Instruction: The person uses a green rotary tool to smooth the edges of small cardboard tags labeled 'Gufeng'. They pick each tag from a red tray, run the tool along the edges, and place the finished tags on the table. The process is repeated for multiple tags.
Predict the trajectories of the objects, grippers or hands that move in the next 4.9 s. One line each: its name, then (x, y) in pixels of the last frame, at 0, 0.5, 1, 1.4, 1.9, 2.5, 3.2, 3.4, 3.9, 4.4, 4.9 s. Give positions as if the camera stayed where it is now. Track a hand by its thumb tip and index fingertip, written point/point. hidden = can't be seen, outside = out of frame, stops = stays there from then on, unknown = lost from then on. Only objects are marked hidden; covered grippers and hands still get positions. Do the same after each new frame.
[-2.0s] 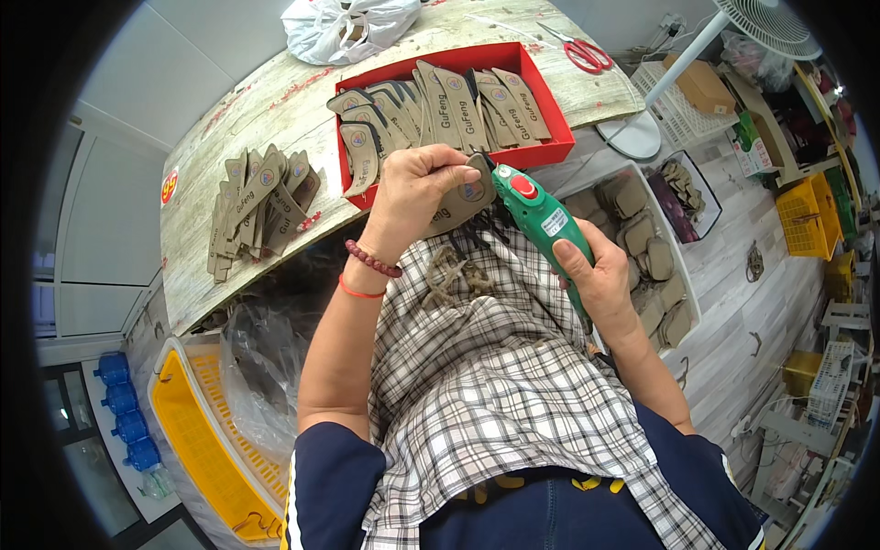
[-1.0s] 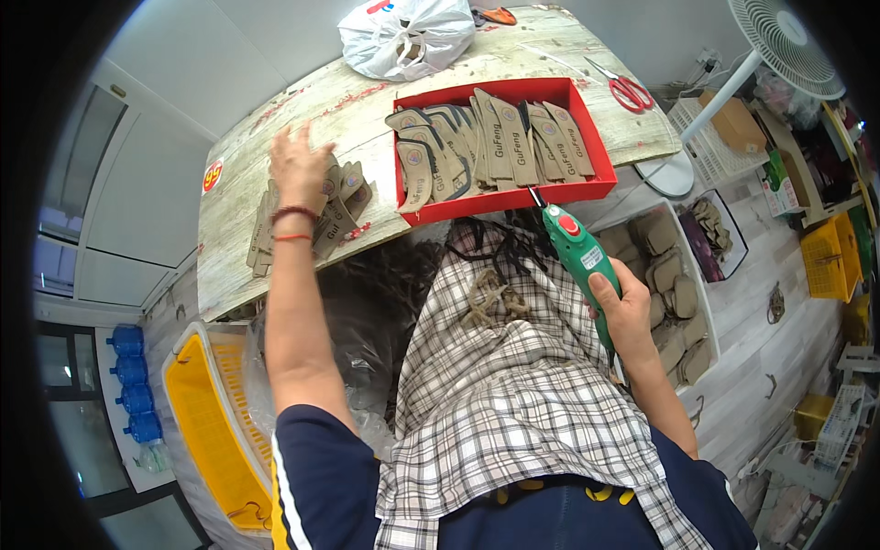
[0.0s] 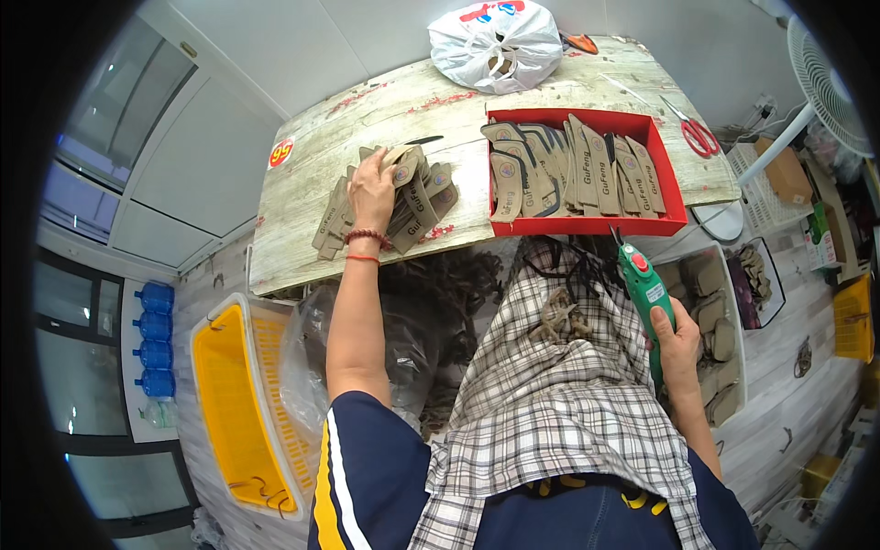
green rotary tool: (646, 290) (643, 291) (640, 294) (639, 294) (639, 293) (636, 267) (650, 289) stops
pile of tan tags: (392, 202) (385, 201) (394, 198) (362, 172) (371, 162) stops
tan GuFeng tag: (507, 186) (507, 186) (507, 186) (507, 186) (511, 187) (570, 193) (621, 247) (622, 258) (602, 250) (605, 254) (597, 252)
left hand: (389, 161)/(386, 152) (343, 152)/(345, 155) (398, 192)/(354, 174) (423, 174)/(388, 134) (512, 189)/(491, 150) (527, 174)/(530, 167) (593, 214)/(595, 216) (599, 225)/(599, 225) (588, 220)/(591, 218) (593, 233)/(595, 228) (590, 232)/(592, 229)
right hand: (655, 307)/(649, 297) (652, 309)/(648, 298) (647, 312)/(644, 301) (647, 313)/(644, 302) (645, 315)/(644, 303) (642, 293)/(644, 277) (656, 309)/(652, 296) stops

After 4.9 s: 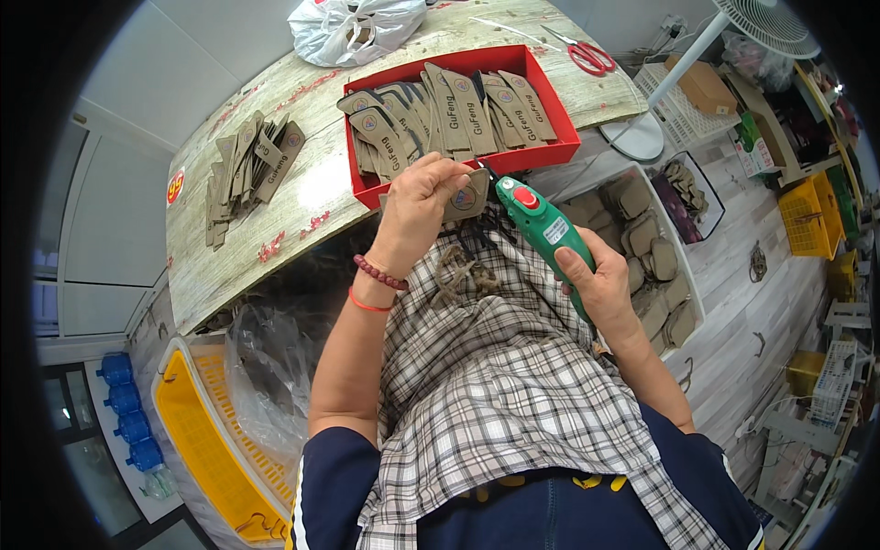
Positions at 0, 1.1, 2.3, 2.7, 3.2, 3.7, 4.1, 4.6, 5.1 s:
green rotary tool: (546, 228) (537, 219) (548, 212) (542, 221) (541, 215) (546, 221) (548, 219) (541, 201) (548, 217)
tan GuFeng tag: (458, 201) (274, 191) (274, 191) (274, 191) (274, 191) (274, 191) hidden hidden hidden
tan GuFeng tag: (380, 137) (370, 145) (493, 200) (461, 186) (468, 195) (261, 180) (279, 190) stops
tan GuFeng tag: hidden (380, 121) (380, 121) (380, 121) (380, 121) (380, 121) (387, 126) (436, 133) (490, 176)
left hand: (464, 180)/(467, 175) (366, 140)/(360, 127) (472, 172)/(466, 174) (450, 170)/(450, 162) (460, 182)/(464, 174) (280, 157)/(268, 154) (370, 118)/(342, 105) (408, 119)/(402, 114) (457, 146)/(455, 148)
right hand: (557, 250)/(554, 234) (549, 242)/(548, 225) (558, 237)/(556, 223) (552, 243)/(550, 228) (552, 237)/(548, 225) (559, 240)/(554, 227) (559, 239)/(556, 228) (552, 226)/(552, 211) (559, 239)/(557, 225)

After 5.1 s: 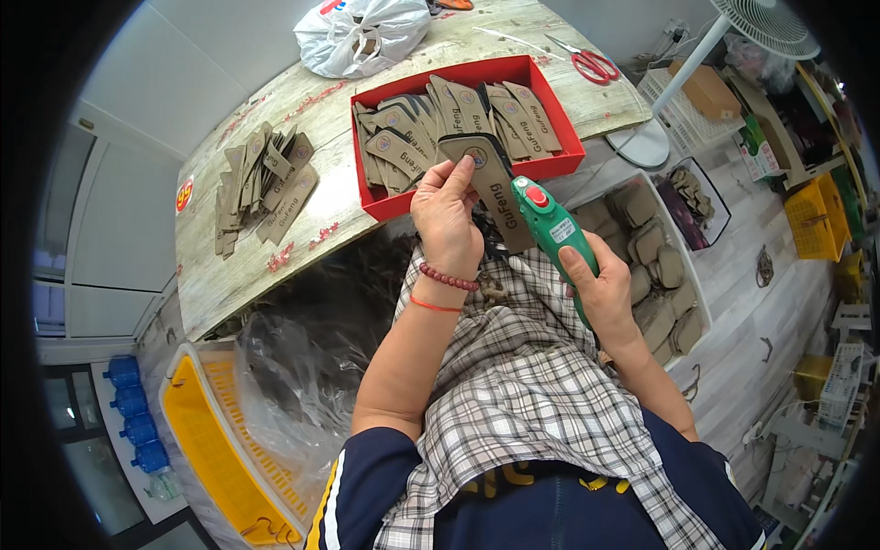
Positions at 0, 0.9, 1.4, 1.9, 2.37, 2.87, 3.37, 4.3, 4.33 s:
tan GuFeng tag: (495, 190) (470, 197) (477, 210) (286, 171) (278, 195) stops
tan GuFeng tag: (397, 153) (397, 153) (397, 153) (397, 153) (409, 157) (416, 154) (487, 190) (462, 203) (463, 205)
left hand: (462, 159)/(461, 161) (462, 173)/(462, 167) (476, 191)/(479, 183) (283, 159)/(287, 157) (400, 156)/(374, 137) (392, 144)/(387, 147) (453, 160)/(455, 160) (467, 176)/(470, 174) (469, 178)/(471, 176)

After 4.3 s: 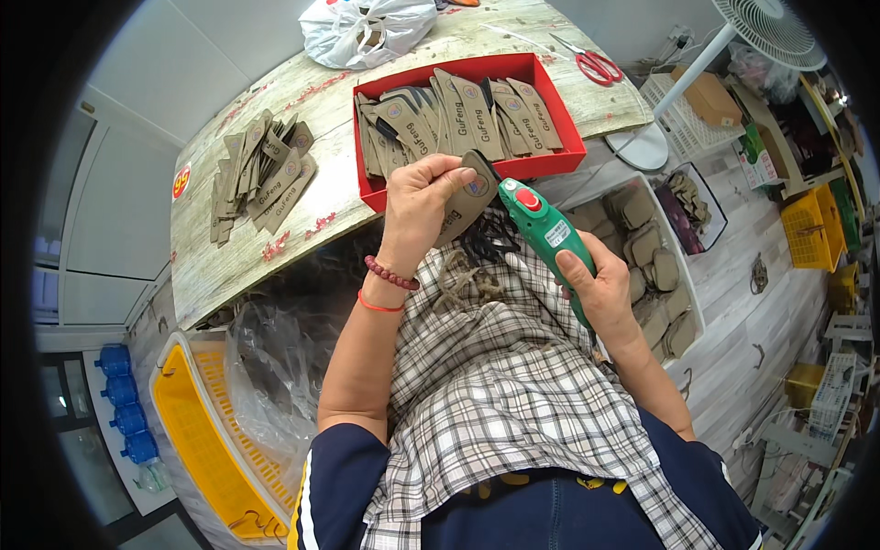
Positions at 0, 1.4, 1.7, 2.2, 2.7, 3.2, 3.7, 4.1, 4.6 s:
green rotary tool: hidden (550, 227) (547, 209) (553, 222) (555, 222) (547, 227) (549, 226) (534, 227) (549, 230)
tan GuFeng tag: (463, 198) (278, 190) (278, 190) (278, 190) (278, 190) (278, 190) (278, 190) (278, 190) hidden
tan GuFeng tag: (407, 126) (413, 132) (440, 136) (497, 186) (485, 204) (471, 199) (470, 204) (435, 208) (272, 192)
left hand: (470, 172)/(472, 170) (399, 118)/(382, 116) (407, 114)/(407, 114) (463, 155)/(465, 155) (473, 170)/(474, 167) (471, 173)/(473, 168) (474, 183)/(478, 180) (447, 181)/(445, 182) (385, 113)/(355, 95)

